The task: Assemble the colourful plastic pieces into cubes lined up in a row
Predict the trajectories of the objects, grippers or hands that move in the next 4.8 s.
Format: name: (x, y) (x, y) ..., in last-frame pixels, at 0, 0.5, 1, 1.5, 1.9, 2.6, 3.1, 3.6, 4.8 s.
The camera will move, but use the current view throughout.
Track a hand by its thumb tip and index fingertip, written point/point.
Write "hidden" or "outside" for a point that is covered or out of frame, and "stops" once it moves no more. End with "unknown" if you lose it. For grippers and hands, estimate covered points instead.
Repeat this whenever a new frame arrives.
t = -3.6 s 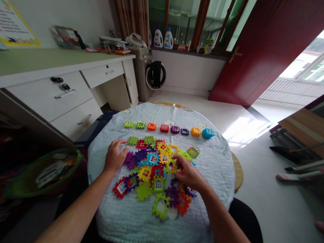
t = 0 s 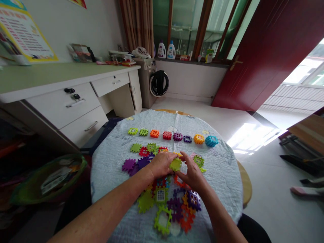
solid lime green tile: (176, 164) (175, 163) (136, 132) (134, 129) stops
green window tile: (152, 147) (152, 147) (152, 147) (152, 147) (152, 147) (152, 147) (151, 148) (133, 138) (143, 131)
left hand: (173, 171)/(178, 161) (175, 169)/(178, 160) (134, 138)/(137, 130) (130, 135)/(135, 127) (129, 135)/(135, 130) (131, 139)/(137, 131) (149, 154)/(152, 145) (132, 140)/(136, 137) (134, 152)/(141, 144)
right hand: (177, 171)/(179, 153) (178, 171)/(176, 156) (196, 159)/(198, 150) (196, 160)/(197, 153) (196, 160)/(198, 153) (197, 160)/(198, 153) (196, 160)/(196, 155) stops

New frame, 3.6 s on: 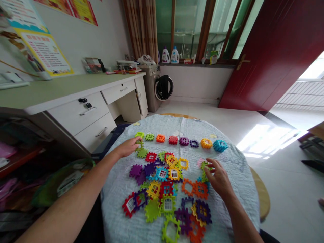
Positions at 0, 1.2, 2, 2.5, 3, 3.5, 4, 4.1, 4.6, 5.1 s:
green window tile: (140, 144) (150, 137) (150, 137) hidden hidden hidden hidden hidden hidden hidden
green lattice tile: (142, 153) (144, 153) (146, 144) (152, 136) stops
left hand: (139, 146)/(143, 142) (141, 158)/(148, 150) (144, 149)/(150, 142) (149, 140)/(153, 134) (148, 141)/(154, 135) (148, 141)/(155, 133) (135, 151)/(138, 146) (135, 156)/(137, 153) (138, 159)/(139, 158) (137, 159)/(138, 158)
right hand: (205, 167)/(205, 161) (204, 167)/(203, 162) (203, 167)/(203, 161) (206, 166)/(205, 161) (206, 167)/(205, 162) (207, 167)/(206, 162) (210, 166)/(211, 160) (211, 166)/(211, 161) (214, 169)/(212, 164) (209, 170)/(210, 167)

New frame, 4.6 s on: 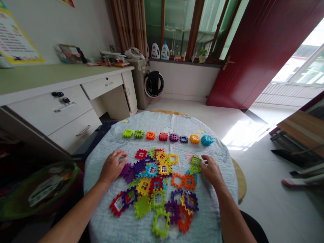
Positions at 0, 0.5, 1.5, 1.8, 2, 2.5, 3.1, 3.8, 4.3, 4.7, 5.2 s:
green window tile: (196, 161) (196, 161) (190, 160) (175, 165) (171, 165) (165, 160) (139, 133) stops
lime green triangular piece: (194, 170) (194, 170) (194, 170) (194, 170) (194, 170) (194, 170) (194, 170) (194, 170) (194, 170) (197, 166) (185, 166)
left hand: (127, 157)/(127, 156) (126, 158)/(127, 157) (130, 156)/(130, 153) (165, 173)/(169, 156) (169, 174)/(174, 160) (163, 167)/(168, 155) (135, 135)/(140, 129) (139, 137)/(141, 128) (132, 157)/(132, 153) (133, 158)/(133, 156) (131, 157)/(131, 157)
right hand: (201, 162)/(200, 157) (197, 163)/(198, 161) (190, 163)/(191, 153) (179, 171)/(178, 154) (176, 173)/(174, 154) (177, 168)/(178, 153) (186, 160)/(186, 152) (190, 158)/(190, 151) (196, 169)/(194, 164) (195, 170)/(194, 168) (187, 165)/(188, 167)

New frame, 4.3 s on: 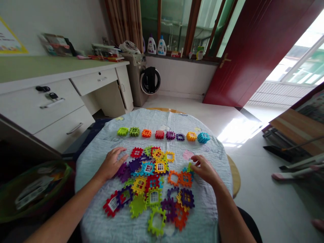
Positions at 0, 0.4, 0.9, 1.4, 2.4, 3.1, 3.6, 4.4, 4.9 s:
lime green triangular piece: (191, 166) (194, 164) (182, 164) (182, 163) (187, 165) stops
red window tile: (153, 183) (153, 183) (153, 183) (153, 183) (155, 182) (176, 169) (178, 172) (156, 151) (155, 151)
left hand: (127, 156)/(127, 151) (128, 157)/(128, 155) (126, 156)/(126, 155) (126, 155)/(126, 156) (126, 156)/(126, 157) (151, 156)/(152, 154) (153, 155)/(158, 153) (122, 155)/(123, 155) (121, 155)/(123, 156)
right hand: (193, 166)/(191, 161) (191, 167)/(191, 165) (184, 163)/(185, 164) (184, 162)/(185, 164) (157, 181)/(159, 178) (173, 170)/(173, 168) (176, 175)/(175, 170) (154, 157)/(153, 147) (155, 156)/(155, 149)

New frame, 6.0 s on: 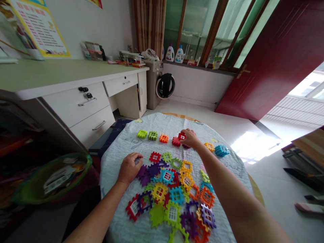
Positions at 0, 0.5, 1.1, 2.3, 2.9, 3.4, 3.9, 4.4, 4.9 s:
red window tile: (182, 136) (176, 140) stops
dark purple frame tile: (145, 201) (145, 201) (145, 201) (143, 202) (168, 173) (172, 174) (189, 167) (188, 168) (197, 144)
right hand: (181, 141)/(181, 134) (175, 144)/(177, 135) (155, 178)/(150, 168) (140, 221)/(141, 204) (169, 177)/(168, 167) (172, 179)/(171, 164) (189, 173)/(188, 164) (189, 173)/(188, 164) (199, 149)/(196, 141)

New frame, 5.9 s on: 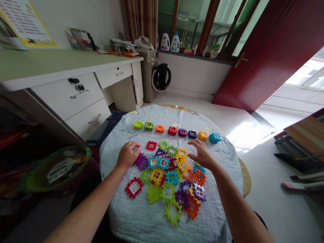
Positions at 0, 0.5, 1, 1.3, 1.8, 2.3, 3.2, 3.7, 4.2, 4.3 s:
right hand: (189, 155)/(187, 144) (176, 180)/(172, 170) (169, 168)/(164, 164) (183, 162)/(180, 160) (179, 169)/(174, 161) (181, 169)/(175, 162) (183, 167)/(177, 161) (190, 180)/(186, 183) (187, 174)/(185, 173) (188, 170)/(187, 170)

